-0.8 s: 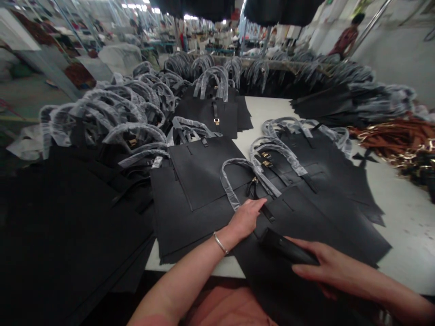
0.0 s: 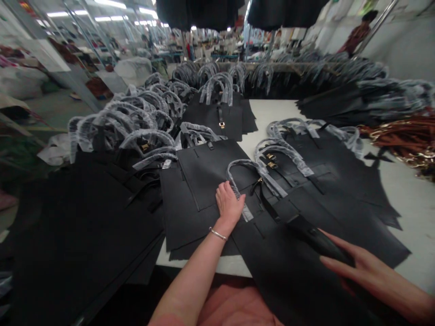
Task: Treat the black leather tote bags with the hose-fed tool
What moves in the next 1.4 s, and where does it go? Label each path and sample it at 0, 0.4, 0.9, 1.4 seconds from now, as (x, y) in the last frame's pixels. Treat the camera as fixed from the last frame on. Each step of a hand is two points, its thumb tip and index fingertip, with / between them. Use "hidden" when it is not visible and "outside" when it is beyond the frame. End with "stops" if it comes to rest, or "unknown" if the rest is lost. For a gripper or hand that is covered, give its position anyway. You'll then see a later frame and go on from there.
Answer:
black hose-fed nozzle tool: (305, 238) (306, 231) (300, 213) (302, 232)
left hand: (242, 195)/(231, 182) (245, 197)/(239, 183) (257, 206)/(246, 186) (255, 205)/(246, 185)

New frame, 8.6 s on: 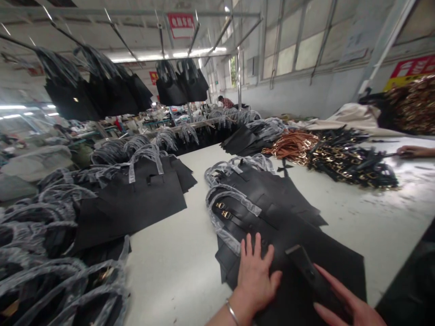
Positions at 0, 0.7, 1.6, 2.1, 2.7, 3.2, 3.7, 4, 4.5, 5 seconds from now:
black hose-fed nozzle tool: (318, 286) (293, 244) (297, 268) (289, 254) (283, 246) (262, 279) (241, 271) (243, 277) (226, 294) (267, 273)
left hand: (281, 276)/(275, 246) (271, 301)/(274, 277) outside/(277, 299) (256, 304)/(251, 278) (261, 306)/(237, 270) (258, 317)/(255, 309) (258, 317)/(255, 311) (256, 322)/outside (257, 324)/(257, 321) (243, 287)/(243, 283)
right hand: (318, 293)/(315, 262) (278, 242)/(275, 231) (287, 279)/(276, 255) (281, 265)/(277, 241) (274, 258)/(271, 235) (250, 292)/(248, 274) (232, 276)/(232, 259) (231, 285)/(235, 272) (214, 309)/(221, 303) (261, 286)/(256, 252)

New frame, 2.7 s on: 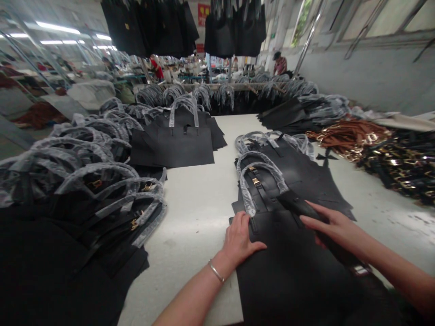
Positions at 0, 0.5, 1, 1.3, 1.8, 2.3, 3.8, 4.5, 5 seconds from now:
black hose-fed nozzle tool: (308, 215) (278, 230) (260, 219) (263, 222) (246, 227) (283, 228) (314, 263) (324, 264) (316, 275)
left hand: (266, 248)/(252, 219) (261, 253)/(259, 248) (262, 253)/(259, 249) (259, 255)/(260, 258) (260, 256)/(260, 255) (255, 231)/(256, 229) (273, 234)/(271, 238) (287, 256)/(283, 249) (280, 259)/(285, 247)
right hand: (297, 219)/(295, 205) (267, 233)/(263, 224) (252, 218)/(252, 210) (253, 223)/(254, 218) (235, 231)/(238, 232) (276, 234)/(275, 213) (307, 267)/(291, 240) (321, 272)/(309, 242) (314, 289)/(300, 252)

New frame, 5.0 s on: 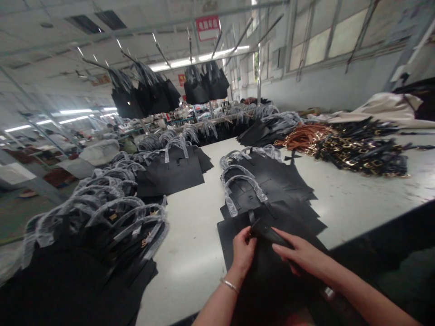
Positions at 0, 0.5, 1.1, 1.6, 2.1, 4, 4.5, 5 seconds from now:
black hose-fed nozzle tool: (277, 240) (274, 235) (376, 279) (326, 236) (290, 198) hidden (313, 191) (284, 192)
black leather tote bag with wrapped handle: (266, 263) (266, 263) (266, 263) (266, 263) (266, 263) (286, 163) (268, 212) (269, 217)
left hand: (256, 239)/(259, 229) (255, 238)/(250, 222) (233, 214)/(232, 206) (250, 198)/(247, 190) (255, 193)/(250, 189) (250, 144)/(252, 152) (237, 186)/(231, 184) (269, 212)/(266, 202)
right hand: (273, 246)/(269, 229) (269, 237)/(268, 222) (363, 276)/(363, 259) (321, 237)/(323, 232) (285, 196)/(287, 195) unknown

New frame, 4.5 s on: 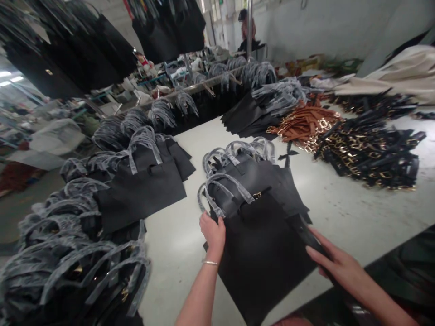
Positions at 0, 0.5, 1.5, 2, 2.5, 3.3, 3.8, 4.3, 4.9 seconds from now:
black hose-fed nozzle tool: (313, 244) (277, 230) (255, 234) (244, 249) (279, 216) (339, 262) (353, 287) (325, 266) (262, 227)
black leather tote bag with wrapped handle: (258, 254) (259, 253) (259, 253) (259, 253) (259, 253) (259, 253) (258, 250) (204, 259) (168, 263)
left hand: (223, 219)/(216, 212) (259, 252)/(256, 237) (258, 258)/(261, 246) (267, 270)/(269, 268) (264, 260)/(257, 238) (234, 229)/(222, 217) (235, 229)/(221, 219) (171, 228)/(167, 228) (242, 243)/(242, 228)
right hand: (299, 243)/(299, 226) (267, 229)/(270, 218) (249, 236)/(252, 223) (240, 254)/(240, 239) (267, 214)/(273, 204) (329, 261)/(331, 249) (345, 279)/(350, 269) (322, 277)/(330, 260) (255, 228)/(260, 216)

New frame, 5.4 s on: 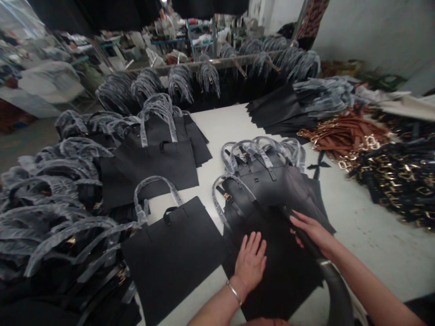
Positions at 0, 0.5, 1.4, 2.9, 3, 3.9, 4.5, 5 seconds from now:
black hose-fed nozzle tool: (299, 226) (281, 248) (243, 242) (294, 265) (298, 272) (292, 273) (287, 254) (319, 294)
black leather tote bag with gold clasp: (273, 267) (273, 267) (273, 267) (289, 286) (291, 290) (288, 293) (287, 296) (285, 290)
left hand: (267, 257)/(267, 241) (281, 265)/(283, 251) unknown
right hand: (289, 215)/(288, 207) (281, 252)/(278, 235) (237, 242)/(237, 227) (298, 266)/(285, 247) (296, 268)/(284, 249) (294, 272)/(283, 253) (279, 266)/(284, 258) (310, 302)/(304, 269)

